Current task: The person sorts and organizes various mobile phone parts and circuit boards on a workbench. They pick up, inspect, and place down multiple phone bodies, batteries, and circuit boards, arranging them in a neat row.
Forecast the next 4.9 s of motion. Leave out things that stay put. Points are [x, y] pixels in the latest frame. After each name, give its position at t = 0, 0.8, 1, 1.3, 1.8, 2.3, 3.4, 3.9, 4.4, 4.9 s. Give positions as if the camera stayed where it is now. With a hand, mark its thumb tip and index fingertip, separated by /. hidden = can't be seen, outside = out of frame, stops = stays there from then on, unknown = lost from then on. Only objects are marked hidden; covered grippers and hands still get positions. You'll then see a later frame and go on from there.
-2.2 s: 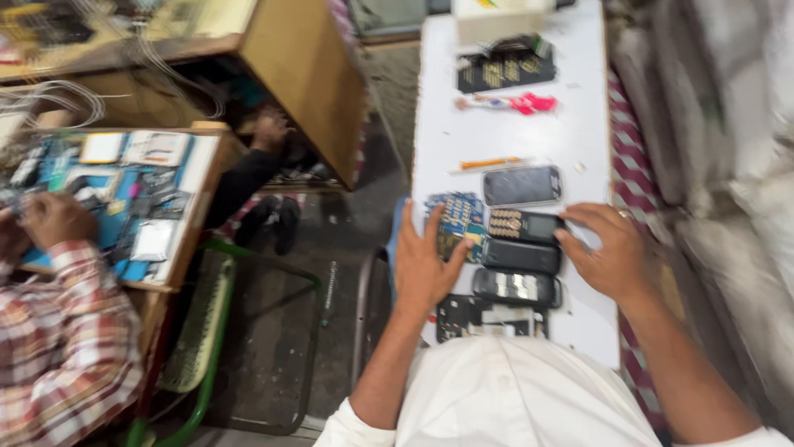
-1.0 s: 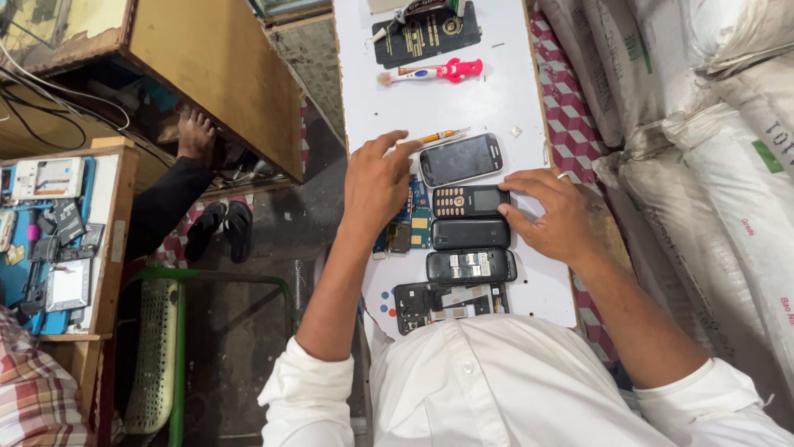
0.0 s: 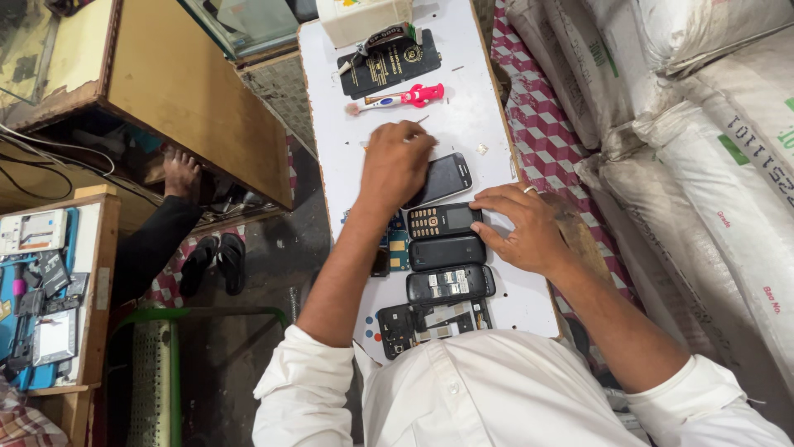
stack of teal and blue circuit boards: [393, 248] [393, 248] [393, 248] [393, 248] [393, 248] [393, 248] [382, 238] [383, 240] [393, 249] [370, 241]
black phone with gold keypad: [444, 221] [444, 221] [444, 221] [444, 221] [444, 221] [444, 221] [447, 221] [446, 220] [462, 223] [464, 223]
orange screwdriver: [394, 134] [375, 140] stops
silver tweezers: [418, 122] hidden hidden hidden hidden [404, 143] stops
left hand: [425, 149]/[431, 142] [440, 140]/[450, 137] [436, 134]/[444, 129] [443, 143]/[449, 142] [442, 141]/[446, 139] [364, 11]/[367, 9] [389, 263]/[338, 227] [390, 262]/[347, 232] [389, 269]/[356, 250] [355, 252]/[329, 241]
right hand: [476, 226]/[475, 206] [475, 225]/[475, 206] [474, 225]/[474, 207] [474, 225]/[474, 206] [475, 227]/[475, 207] [478, 227]/[475, 206] [479, 226]/[478, 209] [480, 225]/[479, 205] [474, 229]/[472, 208] [467, 245]/[466, 201]

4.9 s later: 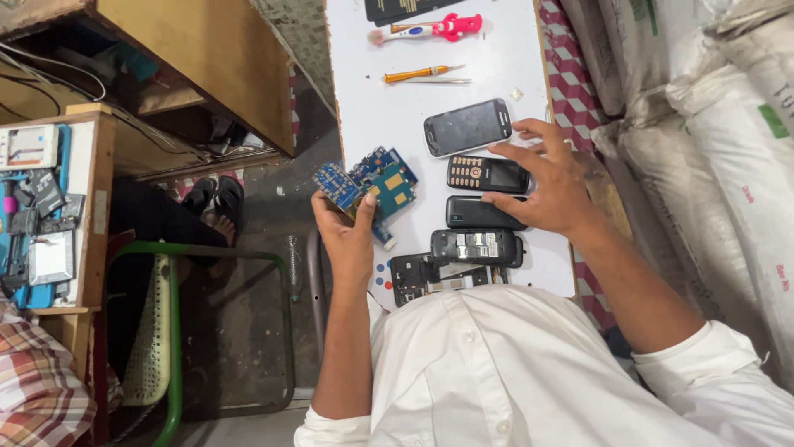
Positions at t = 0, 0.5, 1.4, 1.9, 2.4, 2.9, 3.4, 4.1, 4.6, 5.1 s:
stack of teal and blue circuit boards: [385, 186] [390, 200] [383, 207] [366, 198] [370, 200] stops
small blue keypad circuit board: [336, 185] [341, 185] [339, 186] [313, 189] [319, 188] stops
dark touchscreen smartphone: [468, 127] [433, 98] [430, 75] stops
black phone with gold keypad: [488, 174] [445, 137] [441, 110] stops
black phone back cover: [484, 212] [484, 212] [484, 212] [479, 185] [474, 160] [462, 156] [450, 141] stops
black phone with exposed SIM slots: [476, 246] [476, 246] [463, 237] [457, 147] [462, 172] stops
black keypad phone with yellow back: hidden hidden hidden [457, 231] [457, 231] [457, 231] [457, 231] [447, 208] stops
disassembled black smartphone frame: [448, 276] [448, 276] [448, 276] [448, 276] [448, 276] [448, 276] [448, 276] [448, 276] [444, 273] [455, 240]
left hand: [371, 194]/[343, 181] [370, 199]/[363, 188] [364, 201]/[358, 194] [338, 201]/[335, 193] [345, 201]/[340, 192] stops
right hand: [488, 196]/[494, 149] [443, 162]/[430, 112] [482, 249]/[464, 210] [471, 170]/[476, 125] [481, 212]/[475, 178] [497, 174]/[487, 157] [493, 237]/[487, 194] [471, 238]/[472, 205] [502, 288]/[483, 266] [506, 248]/[500, 223]

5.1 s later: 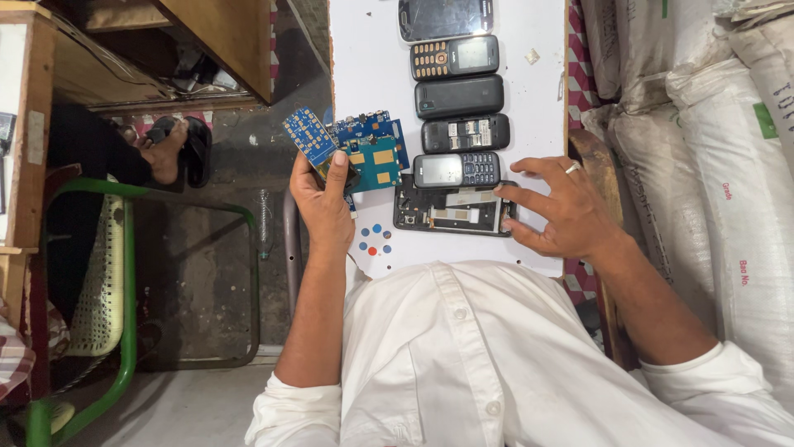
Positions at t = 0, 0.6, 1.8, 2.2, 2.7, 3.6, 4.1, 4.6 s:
stack of teal and blue circuit boards: [372, 155] [371, 157] [370, 157] [371, 156] [370, 162] [429, 148] [425, 154] [465, 156]
small blue keypad circuit board: [311, 135] [309, 136] [308, 137] [308, 137] [309, 141] [364, 120] [358, 128] [403, 120]
disassembled black smartphone frame: [453, 207] [454, 208] [456, 231] [454, 222] [464, 231] stops
left hand: [341, 153]/[336, 144] [340, 153]/[336, 145] [338, 155]/[334, 145] [339, 154]/[334, 146] [339, 157]/[335, 149] [393, 136]/[395, 131] [388, 143]/[389, 137] [431, 148]/[431, 134]
right hand: [506, 220]/[504, 193] [487, 178]/[489, 165] [513, 267]/[483, 231] [514, 249]/[491, 210] [505, 245]/[499, 198] [487, 240]/[493, 171] [496, 226]/[501, 174] [482, 187]/[502, 118]

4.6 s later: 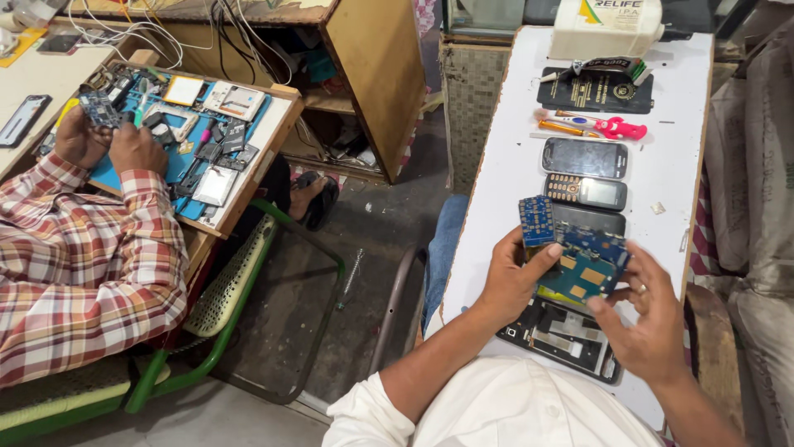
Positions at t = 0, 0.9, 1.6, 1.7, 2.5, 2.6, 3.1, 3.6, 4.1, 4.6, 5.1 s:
stack of teal and blue circuit boards: [583, 264] [592, 266] [633, 245] [629, 247] [627, 258] [622, 262] [600, 259] [585, 254] [585, 255] [578, 247] [575, 251]
small blue keypad circuit board: [536, 221] [539, 233] [526, 224] [527, 225] [525, 222] [530, 224] [542, 228] [535, 224] [535, 223] [521, 214] [521, 215]
left hand: [555, 249]/[556, 239] [557, 258]/[559, 232] [541, 247]/[543, 235] [544, 248]/[542, 237] [545, 251]/[541, 228] [547, 251]/[544, 226] [562, 255]/[559, 236] [561, 256]/[556, 236] [559, 258]/[555, 239] [549, 247]/[544, 231] [545, 248]/[541, 236]
right hand: [593, 295]/[626, 244] [596, 266]/[613, 239] [642, 255]/[680, 246] [641, 255]/[681, 251] [648, 257]/[676, 244] [639, 258]/[667, 244] [636, 266]/[649, 237] [620, 268]/[637, 238] [621, 266]/[639, 239] [613, 270]/[637, 236] [615, 274]/[631, 237]

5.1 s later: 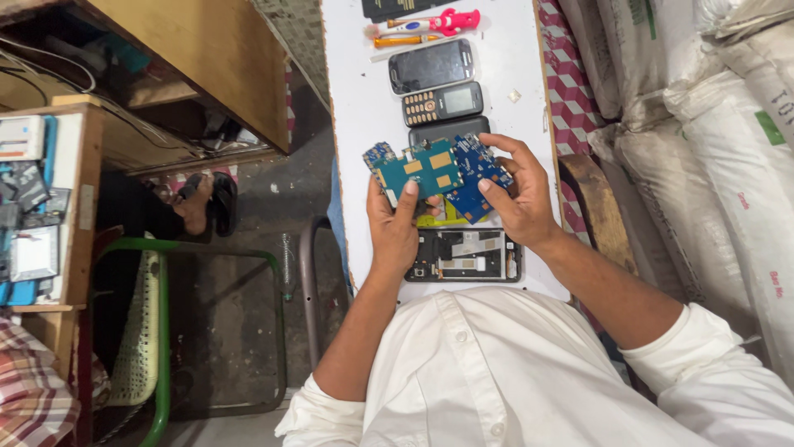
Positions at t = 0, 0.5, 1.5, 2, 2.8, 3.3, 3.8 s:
stack of teal and blue circuit boards: [440, 174] [453, 179] [449, 192] [449, 185] [439, 186] [446, 174] [459, 182]
small blue keypad circuit board: [377, 158] [400, 165] [401, 165] [395, 168] [377, 176] [379, 177] [392, 176]
left hand: [412, 183]/[407, 170] [434, 196]/[423, 177] [437, 194]/[428, 176] [438, 196]/[423, 175] [412, 185]/[407, 178] [414, 186]/[408, 181] [424, 194]/[416, 182]
right hand: [482, 182]/[484, 140] [490, 176]/[485, 137] [454, 206]/[467, 153] [457, 200]/[471, 147] [458, 203]/[466, 141] [478, 172]/[487, 130] [496, 162]/[496, 138]

